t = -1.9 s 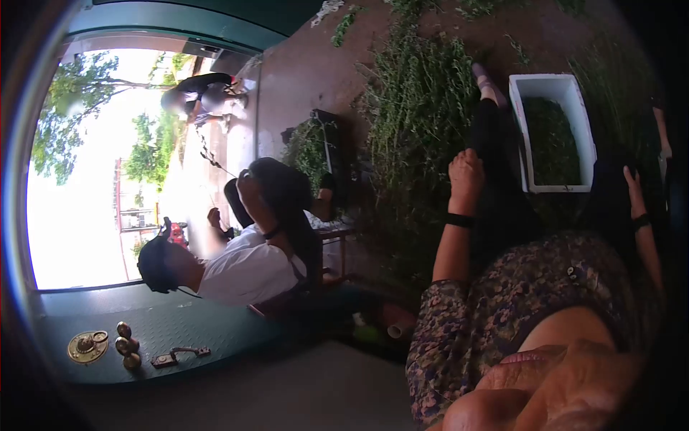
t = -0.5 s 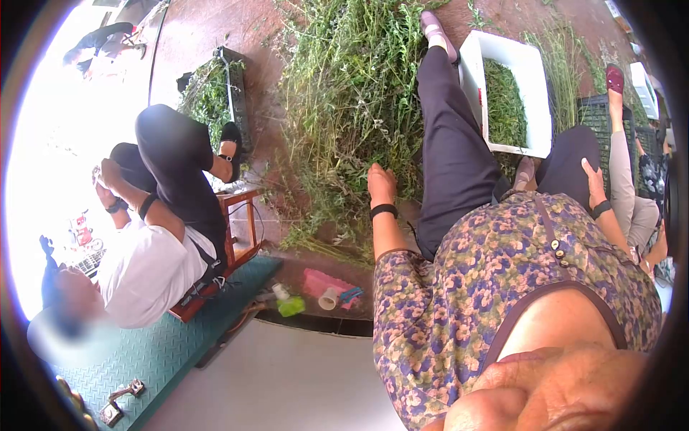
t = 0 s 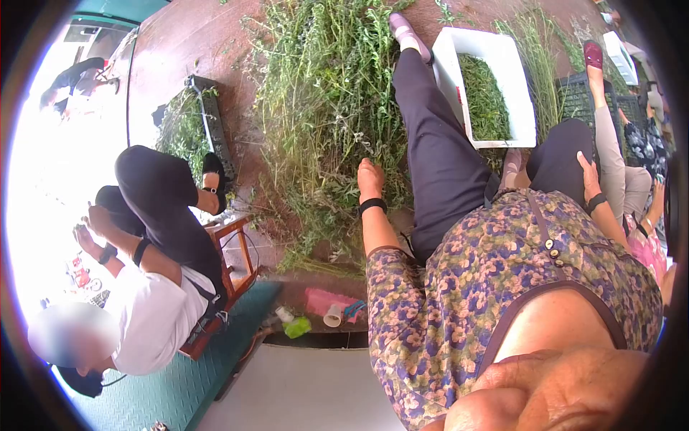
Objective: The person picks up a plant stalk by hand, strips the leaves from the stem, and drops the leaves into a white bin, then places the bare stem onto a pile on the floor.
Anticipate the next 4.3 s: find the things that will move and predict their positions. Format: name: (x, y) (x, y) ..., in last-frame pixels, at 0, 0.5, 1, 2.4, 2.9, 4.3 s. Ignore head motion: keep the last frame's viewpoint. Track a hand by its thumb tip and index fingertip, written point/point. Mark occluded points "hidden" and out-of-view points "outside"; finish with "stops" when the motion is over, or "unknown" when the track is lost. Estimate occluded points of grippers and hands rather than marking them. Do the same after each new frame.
long leafy plant stalk: hidden hidden (350, 135) (291, 75) (325, 54) (389, 96)
left hand: (375, 163)/(365, 163) (390, 161)/(382, 161) (397, 155)/(390, 156) (310, 89)/(315, 86) (327, 49)/(328, 40) unknown
right hand: (581, 154)/(588, 159) (590, 168)/(593, 175) (597, 179)/(594, 187) (567, 145)/(568, 149) (520, 101)/(507, 99) (459, 119)/(455, 111)

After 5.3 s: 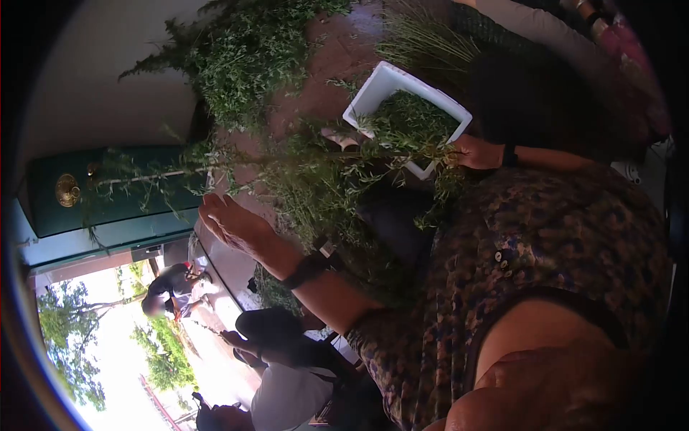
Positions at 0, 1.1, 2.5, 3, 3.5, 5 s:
long leafy plant stalk: (285, 161) (401, 40) (346, 48) (350, 59) (369, 48) (376, 43)
left hand: (213, 205)/(207, 201) (427, 146)/(424, 136) (405, 128)/(391, 110) (410, 129)/(413, 123) (404, 137)/(402, 134) (406, 128)/(385, 113)
right hand: (447, 159)/(455, 162) (453, 119)/(453, 132) (456, 136)/(441, 137) (460, 153)/(446, 135) (476, 122)/(468, 142) (489, 137)/(477, 134)

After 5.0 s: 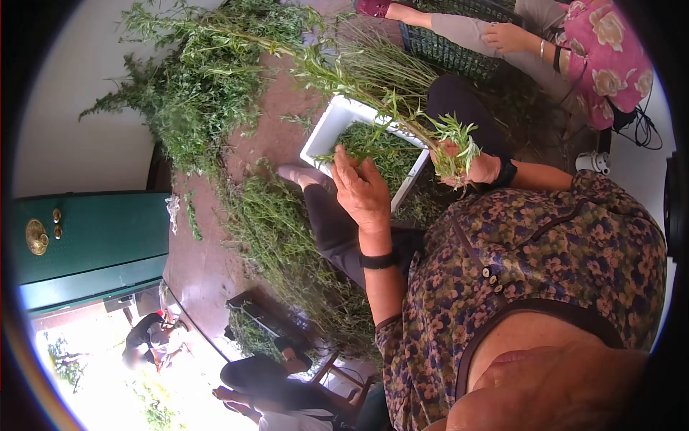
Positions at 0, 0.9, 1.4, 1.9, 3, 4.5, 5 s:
long leafy plant stalk: (328, 75) (326, 79) (341, 65) (338, 65) (332, 73) (336, 65) (344, 65)
left hand: (364, 160)/(341, 147) (339, 163)/(337, 163) (360, 158)/(345, 142) (361, 153)/(361, 155) (370, 156)/(360, 143) (342, 158)/(333, 140) (323, 163)/(327, 165)
right hand: (448, 156)/(436, 156) (438, 147)/(435, 167) (447, 135)/(451, 158) (445, 141)/(450, 159) (441, 148)/(441, 164) (443, 138)/(450, 156) (449, 139)/(453, 156)

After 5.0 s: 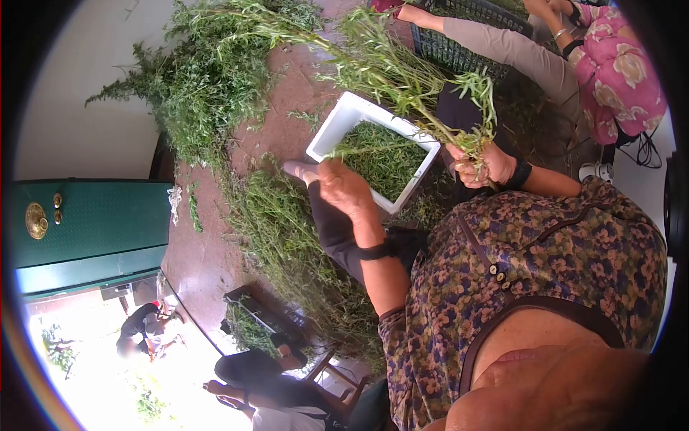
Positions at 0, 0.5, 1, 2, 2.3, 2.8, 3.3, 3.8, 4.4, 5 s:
long leafy plant stalk: (361, 62) (366, 59) (362, 64) (368, 66) (371, 65) (371, 64) (381, 65) (366, 72) (370, 68) (373, 75)
left hand: (334, 158)/(338, 160) (366, 152)/(333, 136) (353, 151)/(351, 154) (342, 156)/(343, 154) (349, 152)/(346, 141) (381, 150)/(388, 142) (334, 161)/(336, 160) (393, 155)/(386, 137) (365, 150)/(372, 157) (422, 148)/(416, 140)
right hand: (460, 141)/(464, 158) (472, 136)/(474, 154) (474, 140)/(476, 160) (484, 142)/(491, 159) (487, 138)/(496, 158) (486, 138)/(495, 156) (497, 137)/(505, 156) (476, 131)/(489, 156) (479, 136)/(484, 155) (466, 128)/(479, 150)

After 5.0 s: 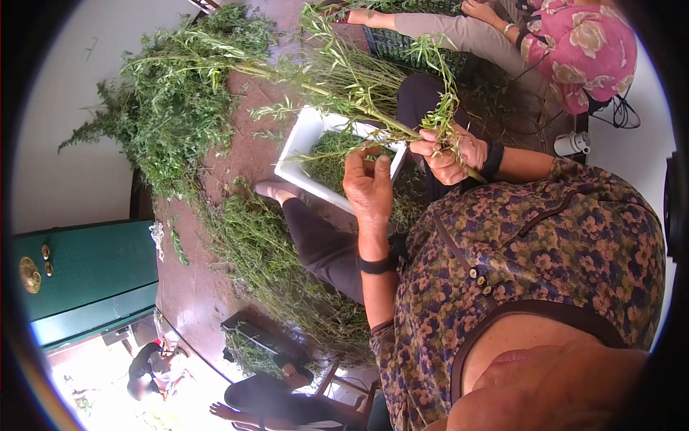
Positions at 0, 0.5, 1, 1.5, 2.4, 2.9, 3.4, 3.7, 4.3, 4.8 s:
long leafy plant stalk: (318, 91) (301, 99) (292, 113) (237, 134) (241, 179) (251, 194) (257, 180) (261, 184) (267, 182) (259, 192)
handful of green leaves: hidden hidden hidden hidden hidden hidden (380, 137) (381, 120) (402, 130) (424, 143)
left hand: (380, 156)/(374, 149) (381, 153)/(366, 140) (391, 155)/(369, 137) (364, 165)/(359, 161) (294, 185)/(285, 173) (274, 180)/(286, 181) (291, 175)/(296, 171) (272, 178)/(285, 177) (266, 180)/(290, 190) (252, 193)/(271, 193)
right hand: (423, 128)/(439, 149) (416, 131)/(439, 151) (410, 138)/(430, 160) (401, 154)/(421, 174) (364, 164)/(381, 183) (383, 158)/(353, 144) (368, 134)/(366, 146) (381, 106)/(386, 133) (399, 117)/(414, 146) (402, 169)/(419, 186)

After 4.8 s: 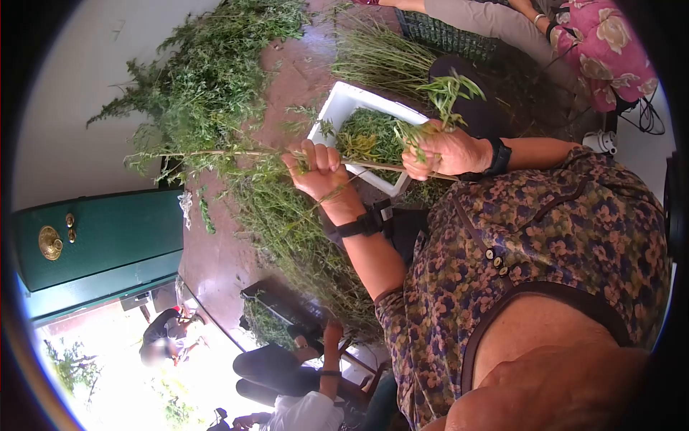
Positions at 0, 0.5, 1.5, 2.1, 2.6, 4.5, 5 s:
long leafy plant stalk: (285, 155) (268, 175) (238, 148) (257, 147) (264, 134) (267, 146) (243, 188)
handful of green leaves: (439, 113) (447, 84) (428, 124) (367, 137) (375, 119) (375, 133) (396, 156)
left hand: (278, 156)/(297, 156) (265, 172)/(278, 176) (262, 153)/(290, 153) (275, 153)/(298, 151) (285, 142)/(307, 144) (324, 143)/(312, 145) (262, 185)/(277, 182)
right hand: (417, 136)/(434, 155) (431, 99)/(456, 114) (421, 134)/(433, 142) (353, 152)/(355, 155) (364, 104)/(369, 122) (368, 151)/(383, 158) (410, 166)/(409, 163)

